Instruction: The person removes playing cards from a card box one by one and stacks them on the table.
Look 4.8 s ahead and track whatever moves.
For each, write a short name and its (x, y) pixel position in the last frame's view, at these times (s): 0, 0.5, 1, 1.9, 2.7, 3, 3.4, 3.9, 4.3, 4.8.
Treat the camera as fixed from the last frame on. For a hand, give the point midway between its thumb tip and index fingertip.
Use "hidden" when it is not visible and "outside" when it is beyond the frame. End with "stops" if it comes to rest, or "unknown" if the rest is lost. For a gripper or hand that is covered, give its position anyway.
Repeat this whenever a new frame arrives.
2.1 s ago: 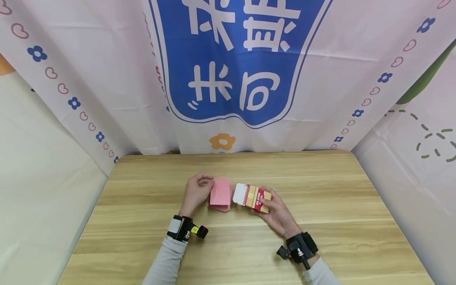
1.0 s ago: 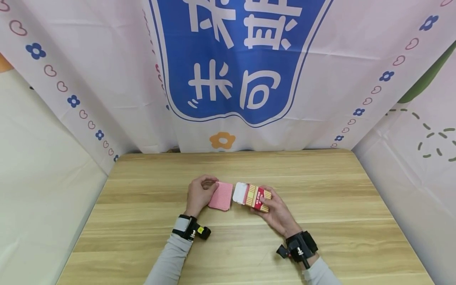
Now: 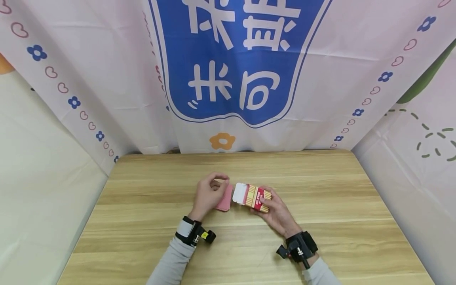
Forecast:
pink playing card: hidden hidden hidden (234, 191) (225, 184) (222, 180) (219, 189) (220, 195) stops
left hand: (222, 180) (237, 193) (237, 197) (220, 190) (211, 176) (207, 172) (211, 177) (212, 183) stops

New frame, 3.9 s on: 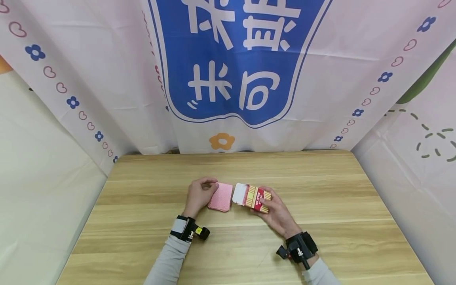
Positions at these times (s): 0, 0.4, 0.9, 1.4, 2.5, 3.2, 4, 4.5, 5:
pink playing card: hidden hidden hidden hidden hidden (246, 194) (230, 188) (224, 194) (226, 196)
left hand: (212, 183) (211, 184) (211, 184) (215, 179) (236, 196) (233, 193) (214, 183) (208, 178) (211, 180)

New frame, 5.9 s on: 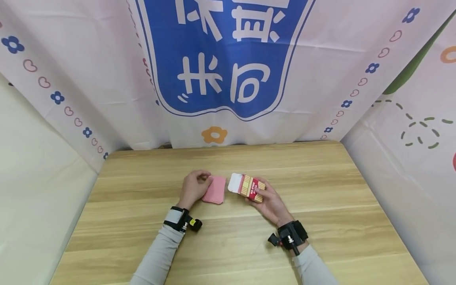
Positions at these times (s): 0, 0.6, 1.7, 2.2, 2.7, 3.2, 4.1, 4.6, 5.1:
pink playing card: hidden hidden hidden (230, 183) (219, 174) (210, 173) (211, 184) (210, 186) (208, 187)
left hand: (205, 176) (220, 175) (231, 186) (224, 183) (209, 173) (202, 168) (205, 178) stops

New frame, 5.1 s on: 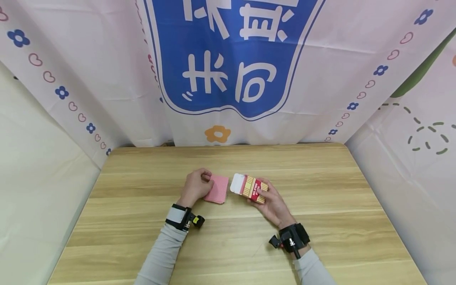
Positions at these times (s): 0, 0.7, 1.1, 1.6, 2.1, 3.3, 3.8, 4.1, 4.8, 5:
pink playing card: hidden hidden hidden hidden (243, 185) (230, 177) (213, 175) (214, 179) (217, 187) (218, 187)
left hand: (207, 178) (227, 177) (234, 185) (236, 186) (237, 186) (212, 172) (202, 164) (205, 168) (211, 174) (211, 174)

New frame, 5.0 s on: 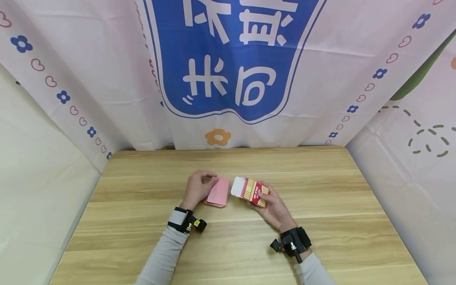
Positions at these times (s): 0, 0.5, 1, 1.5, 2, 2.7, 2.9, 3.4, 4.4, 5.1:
pink playing card: hidden hidden hidden hidden hidden (242, 186) (241, 188) (240, 186) (226, 175) (214, 182)
left hand: (211, 177) (210, 177) (211, 177) (218, 174) (236, 188) (235, 190) (233, 191) (228, 186) (209, 172) (204, 169)

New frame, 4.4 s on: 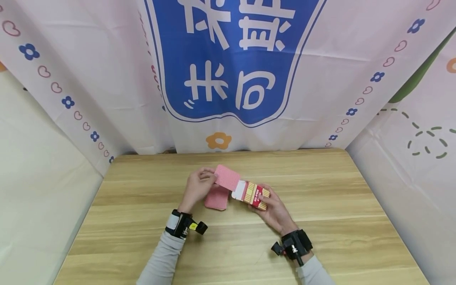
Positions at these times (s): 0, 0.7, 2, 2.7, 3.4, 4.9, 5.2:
pink playing card: (227, 177) (215, 183) (219, 193) stops
left hand: (210, 174) (205, 172) (210, 181) (210, 181) (230, 184) (236, 194) (233, 192)

